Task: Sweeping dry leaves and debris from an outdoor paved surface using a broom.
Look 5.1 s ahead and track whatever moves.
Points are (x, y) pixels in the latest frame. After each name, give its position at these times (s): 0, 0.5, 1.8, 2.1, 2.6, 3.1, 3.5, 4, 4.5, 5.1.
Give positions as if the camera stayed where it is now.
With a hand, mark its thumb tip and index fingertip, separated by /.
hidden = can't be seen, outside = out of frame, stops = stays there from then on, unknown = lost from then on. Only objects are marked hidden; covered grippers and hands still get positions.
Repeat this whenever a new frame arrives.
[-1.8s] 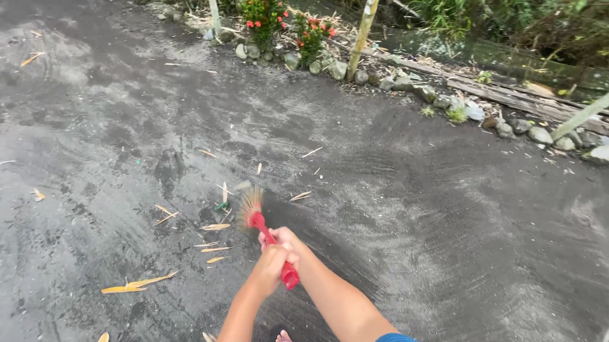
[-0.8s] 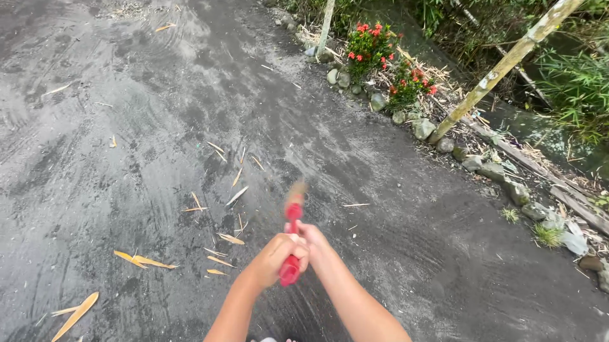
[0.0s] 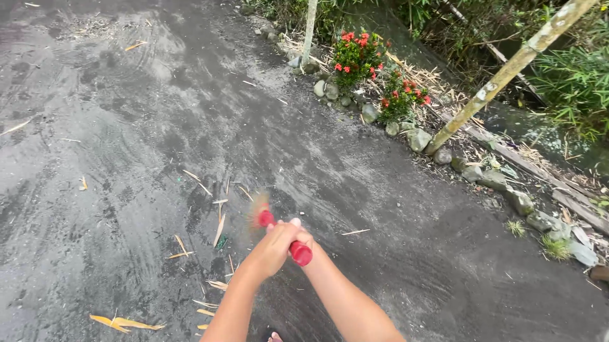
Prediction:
red-handled broom: (272, 228) (328, 226) outside (237, 297) (167, 328) (125, 251) outside (117, 286) (184, 293) (208, 155)
left hand: (295, 227)/(294, 247) (303, 192)/(312, 218) outside (227, 280)/(234, 273) (165, 307)/(170, 312) (136, 248)/(148, 248) (140, 341)/(148, 340) (135, 278)/(145, 272) (186, 279)/(192, 278) (201, 166)/(205, 166)
right hand: (286, 229)/(280, 224) (327, 223)/(325, 224) (240, 323)/(271, 333) (240, 259)/(268, 262) (195, 203)/(222, 218) (143, 301)/(167, 306) (117, 262)/(147, 280) (119, 267)/(146, 280) (182, 177)/(203, 196) (252, 115)/(267, 134)

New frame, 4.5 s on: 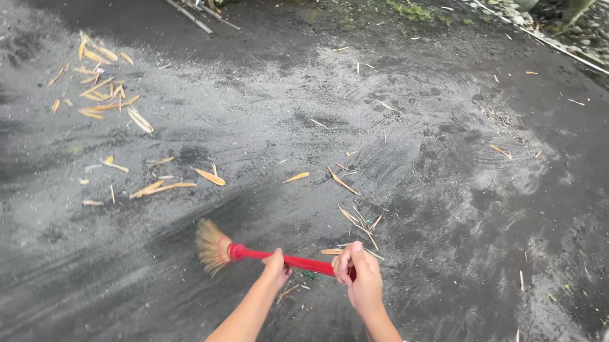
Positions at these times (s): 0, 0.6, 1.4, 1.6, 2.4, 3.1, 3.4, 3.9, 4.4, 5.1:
red-handled broom: (266, 256) (399, 258) (90, 317) (66, 308) (126, 167) (109, 130) (78, 143) (89, 74) (4, 127) (110, 36)
left hand: (283, 250)/(285, 255) (390, 246)/(392, 249) (123, 294)/(124, 296) (101, 290)/(101, 292) (161, 171)/(162, 172) (142, 145)/(142, 149) (117, 155)/(114, 161) (127, 95)/(127, 98) (54, 144)/(52, 149) (151, 61)/(148, 62)
right hand: (363, 245)/(347, 268) (460, 323)/outside (138, 280)/(147, 313) (91, 288)/(111, 318) (136, 119)/(145, 142) (118, 85)/(129, 107) (98, 93)/(103, 110) (64, 50)/(67, 69) (29, 68)/(33, 84) outside/(99, 18)

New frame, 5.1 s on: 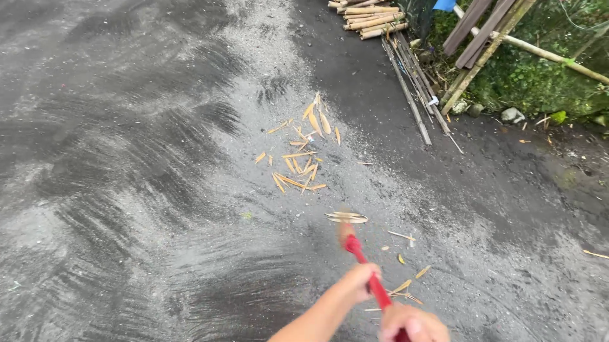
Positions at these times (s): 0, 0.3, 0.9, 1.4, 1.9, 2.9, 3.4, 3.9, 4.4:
red-handled broom: (363, 262) (302, 233) (374, 193) (288, 149) (350, 140) (377, 100) (306, 73) (358, 58) (344, 66)
left hand: (380, 271)/(375, 273) (313, 241)/(309, 242) (376, 211)/(373, 211) (301, 171)/(299, 173) (357, 165)/(354, 166) (382, 125)/(379, 127) (316, 103)/(315, 105) (365, 91)/(362, 91) (350, 96)/(347, 97)
right hand: (407, 317)/(386, 333) (362, 253)/(359, 280) (383, 194)/(373, 217) (331, 141)/(319, 158) (334, 128)/(329, 148) (393, 72)/(383, 88) (343, 51)/(334, 63) (361, 23)/(349, 36) (370, 40)/(359, 47)

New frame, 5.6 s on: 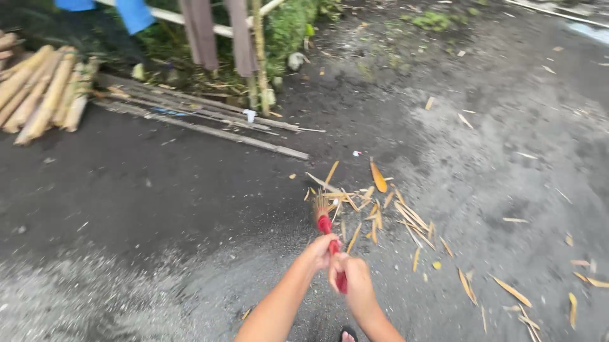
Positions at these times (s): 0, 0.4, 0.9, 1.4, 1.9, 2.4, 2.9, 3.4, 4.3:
red-handled broom: (330, 239) (281, 261) (362, 237) (325, 294) (481, 229) (468, 285) (476, 223) (370, 196) (382, 150)
left hand: (337, 237)/(336, 240) (302, 256)/(300, 261) (359, 241)/(358, 246) (326, 279)/(327, 283) (468, 235)/(464, 234) (465, 285)/(464, 288) (460, 235)/(452, 233) (370, 208)/(369, 210) (385, 171)/(384, 172)
right hand: (349, 253)/(341, 281) (352, 256)/(347, 288) (362, 279)/(360, 306) (402, 261)/(409, 291) (578, 270)/(565, 303) (586, 286)/(578, 317) (570, 273)/(563, 303) (440, 179)/(435, 201) (450, 123)/(444, 140)

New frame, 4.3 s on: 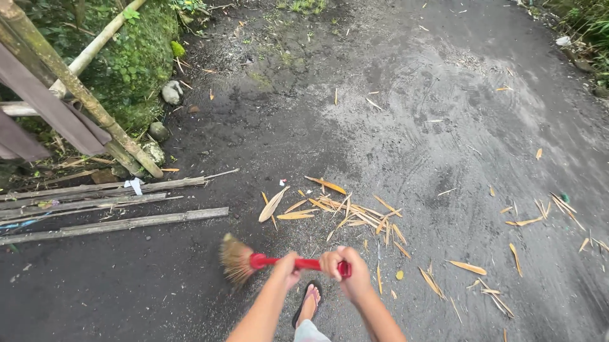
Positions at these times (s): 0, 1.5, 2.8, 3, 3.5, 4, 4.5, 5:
red-handled broom: (280, 262) (320, 110) (337, 155) (349, 123) (350, 77) (355, 61) (369, 106) (409, 83)
left hand: (300, 254)/(299, 256) (335, 137)/(333, 140) (351, 107)/(336, 115) (347, 92)/(336, 97) (351, 21)/(333, 32) (350, 25)/(337, 35) (379, 41)/(363, 48) (403, 68)/(391, 74)
right hand: (342, 248)/(342, 278) (371, 78)/(363, 96) (339, 179)/(338, 173) (344, 139)/(344, 133) (350, 108)/(347, 102) (352, 92)/(350, 86) (368, 141)/(368, 138) (402, 110)/(400, 107)

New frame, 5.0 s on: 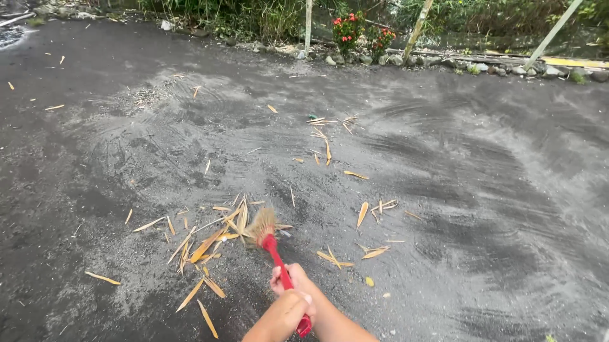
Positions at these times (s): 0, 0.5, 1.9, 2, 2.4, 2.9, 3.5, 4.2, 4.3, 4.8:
red-handled broom: (278, 261) (390, 274) (366, 160) (378, 160) (406, 179) (428, 125) (386, 114) (392, 120) (373, 108) (363, 78)
left hand: (305, 299)/(303, 321) (359, 241)/(360, 269) (397, 155)/(390, 171) (400, 144)/(390, 165) (398, 137)/(397, 156) (456, 102)/(449, 121) (404, 92)/(404, 107) (383, 81)/(383, 92) (367, 77)/(368, 86) (368, 45)/(365, 60)
right hand: (282, 266)/(280, 269) (376, 266)/(374, 267) (358, 180)/(353, 182) (369, 180)/(364, 181) (395, 194)/(389, 193) (414, 146)/(411, 147) (374, 132)/(373, 133) (385, 140)/(381, 139) (365, 127)/(363, 126) (357, 100)/(353, 100)

